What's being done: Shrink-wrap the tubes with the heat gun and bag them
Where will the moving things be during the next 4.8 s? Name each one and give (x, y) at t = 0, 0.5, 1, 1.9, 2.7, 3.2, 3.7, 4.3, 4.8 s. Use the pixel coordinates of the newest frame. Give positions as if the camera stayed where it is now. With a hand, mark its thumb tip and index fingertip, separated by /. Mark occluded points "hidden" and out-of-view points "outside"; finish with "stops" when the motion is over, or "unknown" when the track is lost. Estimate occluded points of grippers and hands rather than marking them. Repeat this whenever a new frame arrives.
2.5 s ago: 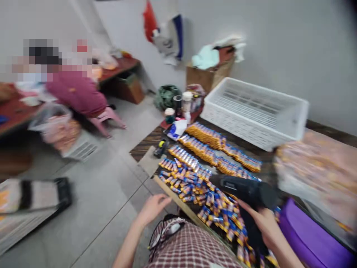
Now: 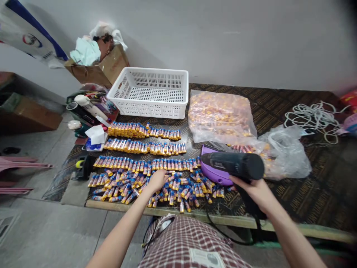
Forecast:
black heat gun: (239, 165) (263, 168) (230, 162) (206, 161) (230, 165) (192, 159) (170, 157) (222, 163) (178, 157)
left hand: (168, 176)/(169, 175) (189, 165)/(189, 162) (176, 164)/(165, 158) (179, 182)/(180, 179) (190, 178)/(184, 170) (155, 189)/(157, 186) (138, 185)/(140, 182) (175, 176)/(174, 170) (153, 178)/(157, 177)
right hand: (229, 177)/(230, 170) (256, 179)/(255, 178) (226, 172)/(224, 165) (203, 171)/(203, 165) (224, 177)/(227, 175) (190, 169)/(190, 166) (167, 167)/(169, 161) (215, 173)/(218, 173) (175, 167)/(175, 159)

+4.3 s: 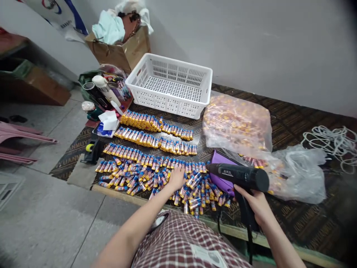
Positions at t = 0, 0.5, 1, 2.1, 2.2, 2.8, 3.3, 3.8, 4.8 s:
black heat gun: (243, 176) (196, 161) (276, 195) (192, 162) (185, 161) (173, 157) (226, 180) (208, 164) (162, 156)
left hand: (184, 177)/(184, 171) (162, 175)/(166, 174) (198, 176)/(197, 167) (137, 186)/(141, 184) (132, 187)/(136, 184) (144, 169)/(147, 163) (170, 168)/(165, 158) (163, 171)/(164, 165) (114, 188)/(117, 186)
right hand: (235, 186)/(236, 185) (193, 171)/(192, 163) (262, 201)/(263, 203) (188, 172)/(189, 165) (181, 171)/(181, 167) (166, 167)/(170, 162) (216, 187)/(218, 191) (200, 172)/(203, 168) (155, 166)/(161, 159)

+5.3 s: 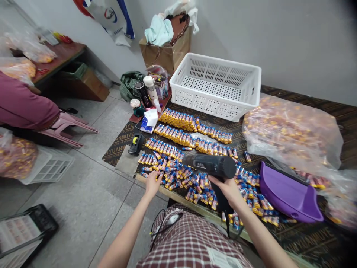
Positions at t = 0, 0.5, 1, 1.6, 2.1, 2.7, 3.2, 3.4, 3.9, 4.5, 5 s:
black heat gun: (215, 165) (218, 161) (250, 175) (267, 196) (236, 175) (237, 176) (233, 175) (205, 159) (185, 148) (196, 159) (260, 192)
pile of blue and yellow tubes: (204, 186) (209, 187) (203, 184) (198, 184) (198, 184) (198, 183) (198, 183) (200, 182) (196, 177) (188, 180) (188, 179)
left hand: (160, 176)/(162, 173) (156, 160)/(158, 157) (172, 151)/(163, 142) (173, 153)/(166, 144) (168, 151)/(162, 143) (188, 167)/(179, 157) (176, 163)/(176, 159) (148, 165)/(148, 162) (146, 157)/(150, 155) (159, 147)/(163, 145) (177, 155)/(172, 147)
right hand: (209, 177)/(209, 169) (214, 169)/(210, 167) (240, 184)/(239, 178) (253, 199)/(254, 198) (227, 181)/(226, 181) (227, 182)/(230, 179) (224, 182)/(226, 179) (199, 168)/(201, 163) (179, 157)/(182, 154) (190, 168)/(192, 162) (246, 197)/(248, 197)

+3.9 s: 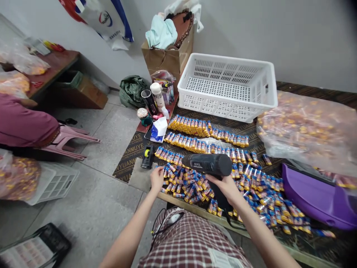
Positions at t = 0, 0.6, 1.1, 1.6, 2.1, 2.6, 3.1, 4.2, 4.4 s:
black heat gun: (211, 164) (226, 176) (310, 213) (299, 209) (228, 175) (198, 161) (252, 182) (249, 178) (234, 172)
pile of blue and yellow tubes: (220, 191) (211, 193) (209, 192) (211, 193) (219, 196) (218, 192) (212, 191) stops
left hand: (162, 171)/(165, 169) (174, 159)/(177, 156) (193, 165)/(186, 156) (214, 183)/(210, 170) (165, 176)/(167, 173) (152, 174)/(155, 171) (166, 154)/(161, 146) (190, 163)/(184, 153) (171, 162)/(170, 157)
right hand: (207, 176)/(206, 170) (222, 188)/(220, 179) (295, 221)/(292, 217) (287, 218)/(284, 213) (223, 186)/(223, 179) (194, 172)/(195, 163) (241, 190)/(243, 186) (237, 187)/(238, 183) (227, 182)/(228, 175)

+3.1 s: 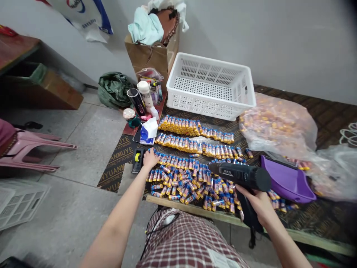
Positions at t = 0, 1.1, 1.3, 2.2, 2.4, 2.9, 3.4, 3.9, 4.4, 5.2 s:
black heat gun: (244, 176) (242, 173) (229, 169) (180, 156) (181, 158) (230, 170) (221, 167) (207, 167) (185, 158) (217, 169)
pile of blue and yellow tubes: (206, 188) (203, 189) (204, 187) (216, 185) (215, 185) (209, 188) (206, 187) (212, 187) (216, 184) (212, 186)
left hand: (159, 157)/(153, 148) (184, 163)/(177, 154) (165, 165)/(163, 160) (141, 179)/(141, 176) (144, 176)/(145, 173) (165, 160)/(160, 153) (168, 167)/(163, 162) (164, 182)/(163, 175) (145, 193)/(145, 190) (151, 185)/(152, 182)
right hand: (236, 185)/(236, 180) (232, 183)/(232, 179) (223, 179)/(223, 172) (177, 167)/(178, 162) (179, 169)/(179, 163) (223, 181)/(224, 173) (215, 178)/(214, 171) (204, 179)/(203, 169) (182, 169)/(182, 163) (213, 180)/(212, 172)

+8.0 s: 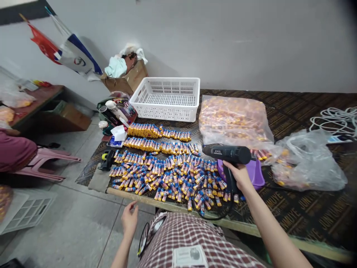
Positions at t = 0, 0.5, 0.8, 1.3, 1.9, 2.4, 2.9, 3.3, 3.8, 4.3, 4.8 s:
black heat gun: (230, 154) (209, 142) (196, 140) (172, 134) (202, 138) (211, 143) (200, 141) (209, 143) (220, 149) (194, 141) (200, 141)
left hand: (137, 206)/(136, 203) (134, 197)/(134, 195) (131, 190)/(132, 189) (129, 185)/(130, 185) (140, 169)/(142, 168) (175, 147)/(168, 141) (161, 157)/(161, 153) (170, 145)/(171, 143) (184, 164)/(186, 159) (168, 175)/(172, 173) (167, 155)/(164, 151)
right hand: (223, 162)/(225, 162) (204, 150)/(206, 151) (192, 148)/(194, 145) (169, 142)/(171, 142) (195, 146)/(199, 147) (206, 150)/(208, 152) (196, 147)/(197, 146) (203, 150)/(205, 149) (213, 154)/(215, 155) (190, 147)/(192, 145) (194, 147)/(197, 147)

